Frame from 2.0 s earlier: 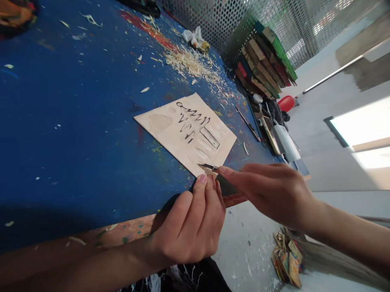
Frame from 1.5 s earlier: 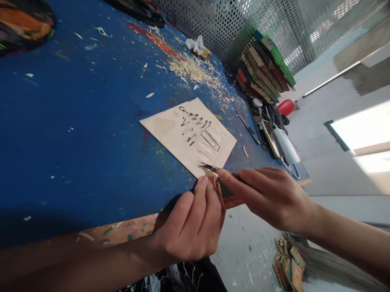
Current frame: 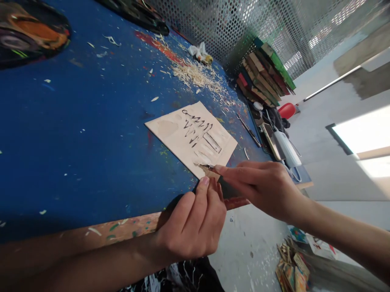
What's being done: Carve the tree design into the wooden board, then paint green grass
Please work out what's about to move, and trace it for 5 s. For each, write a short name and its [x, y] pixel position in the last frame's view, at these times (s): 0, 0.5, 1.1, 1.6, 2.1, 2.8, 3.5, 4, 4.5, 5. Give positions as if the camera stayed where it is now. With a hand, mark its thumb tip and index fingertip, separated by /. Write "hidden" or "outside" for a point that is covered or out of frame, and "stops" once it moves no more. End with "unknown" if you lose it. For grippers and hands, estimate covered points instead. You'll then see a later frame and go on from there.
wooden board with tree drawing: [193, 139] [196, 140] [198, 140] [198, 141] [197, 143] [190, 138] [189, 140] [194, 142] [201, 141] [201, 143]
wood-handled carving gouge: [219, 170] [220, 174] [228, 169] [247, 169] [234, 140] hidden hidden hidden [247, 158] [244, 155]
left hand: [217, 201]/[223, 189] [218, 201]/[223, 189] [220, 206]/[222, 192] [218, 202]/[222, 190] [218, 208]/[221, 191] [216, 211]/[221, 192] [218, 209]/[222, 191] [218, 208]/[221, 191] [218, 210]/[222, 189] [216, 212]/[223, 189]
right hand: [230, 180]/[218, 174] [226, 182]/[214, 177] [234, 177]/[222, 172] [242, 162]/[230, 164] [232, 147]/[222, 129] [200, 166]/[189, 166] [196, 156]/[195, 162] [212, 127]/[209, 130] [266, 56]/[261, 48] [232, 159]/[234, 156]

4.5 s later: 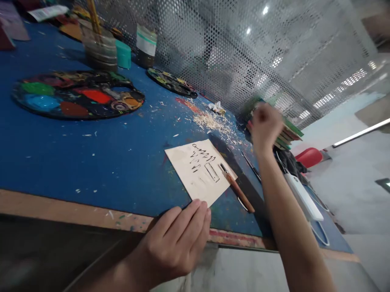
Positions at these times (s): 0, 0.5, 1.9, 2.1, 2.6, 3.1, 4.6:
wooden board with tree drawing: [201, 169] [200, 170] [198, 169] [198, 168] [197, 168] [193, 166] [193, 167]
wood-handled carving gouge: [238, 189] [236, 186] [211, 192] [208, 195] stops
left hand: [205, 235]/[213, 215] [203, 237]/[213, 216] [196, 241]/[202, 213] [195, 234]/[204, 211] [197, 238]/[203, 214] [199, 248]/[203, 222] [197, 229]/[204, 212]
right hand: [259, 113]/[257, 107] [230, 191]/[234, 189] [227, 213]/[214, 209] [224, 216]/[213, 215] [232, 221]/[215, 211] [230, 224]/[214, 205] [228, 216]/[214, 210]

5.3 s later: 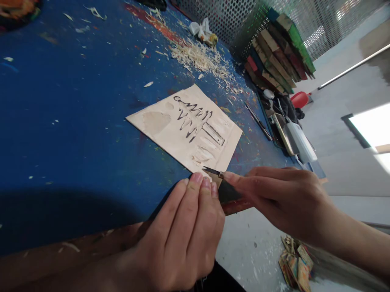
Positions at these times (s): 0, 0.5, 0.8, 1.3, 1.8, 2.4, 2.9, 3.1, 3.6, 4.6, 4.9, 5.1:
wooden board with tree drawing: [188, 131] [190, 131] [191, 131] [192, 133] [189, 131] [193, 136] [200, 137] [189, 129] [191, 134] [193, 142] [201, 139] [204, 140]
wood-handled carving gouge: [228, 177] [221, 176] [218, 177] [233, 174] [231, 174] [227, 160] [264, 137] [269, 148] stops
left hand: [208, 212]/[218, 192] [204, 207]/[217, 192] [209, 209]/[219, 191] [217, 205]/[220, 189] [207, 211]/[218, 193] [211, 213]/[218, 191] [210, 207]/[217, 189] [210, 211]/[216, 191] [209, 215]/[212, 192] [211, 209]/[215, 190] [208, 207]/[215, 188] [206, 205]/[215, 190]
right hand: [240, 191]/[223, 184] [241, 194]/[217, 183] [236, 195]/[211, 177] [259, 185]/[244, 196] [254, 193]/[229, 179] [250, 171]/[232, 164] [252, 144]/[247, 129] [213, 177]/[189, 151] [204, 169]/[196, 165] [203, 141]/[200, 147] [269, 67]/[251, 66] [259, 74]/[256, 86]

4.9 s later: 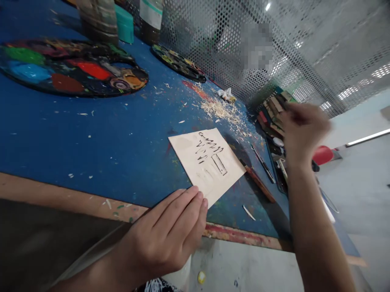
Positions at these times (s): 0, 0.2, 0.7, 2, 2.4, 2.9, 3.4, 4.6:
wooden board with tree drawing: [206, 162] [208, 164] [207, 163] [201, 181] [197, 176] [201, 175] hidden [199, 185]
wood-handled carving gouge: [257, 180] [257, 180] [261, 178] [259, 168] [171, 174] [156, 177] [145, 182] [184, 158]
left hand: [198, 219]/[208, 205] [197, 217]/[207, 206] [199, 219]/[207, 205] [186, 275]/[191, 230] [215, 240]/[224, 217] [212, 238]/[226, 219] unknown
right hand: [268, 123]/[257, 120] [264, 125]/[262, 133] [260, 182]/[257, 179] [255, 182]/[260, 194] [177, 185]/[181, 190] [183, 187]/[184, 191] [187, 187]/[186, 189] [221, 181]/[198, 178]

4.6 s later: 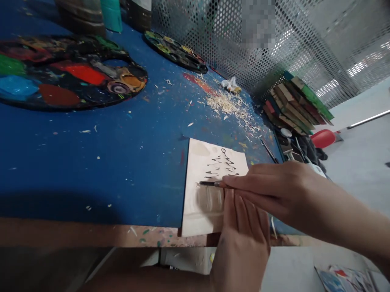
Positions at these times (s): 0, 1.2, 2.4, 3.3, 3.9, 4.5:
wood-handled carving gouge: [223, 184] [217, 180] [210, 163] [218, 170] [207, 167] [202, 174]
right hand: [247, 190]/[221, 188] [232, 180]/[232, 189] [218, 171]/[203, 165] [207, 174]/[218, 172] [213, 174]/[202, 169] [206, 184]/[201, 176]

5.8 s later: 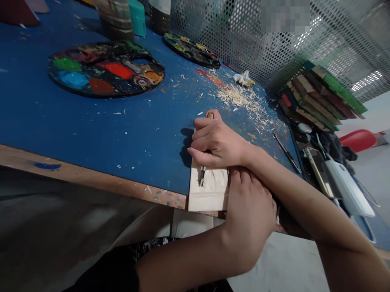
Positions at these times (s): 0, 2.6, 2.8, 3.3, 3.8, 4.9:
wooden board with tree drawing: [218, 173] [226, 169] [226, 169] [226, 169] [226, 169] [227, 156]
wood-handled carving gouge: [205, 152] [314, 133] [329, 205] [332, 172] [308, 170] [250, 198]
left hand: [264, 193]/[252, 173] [184, 230]/[211, 224] [177, 211]/[201, 201] [171, 209]/[205, 213] [167, 218]/[177, 203] [229, 216]/[236, 199]
right hand: [187, 150]/[211, 156] [285, 143]/[281, 147] [307, 225]/[295, 231] [307, 159]/[299, 160] [287, 173]/[281, 168] [268, 216]/[250, 202]

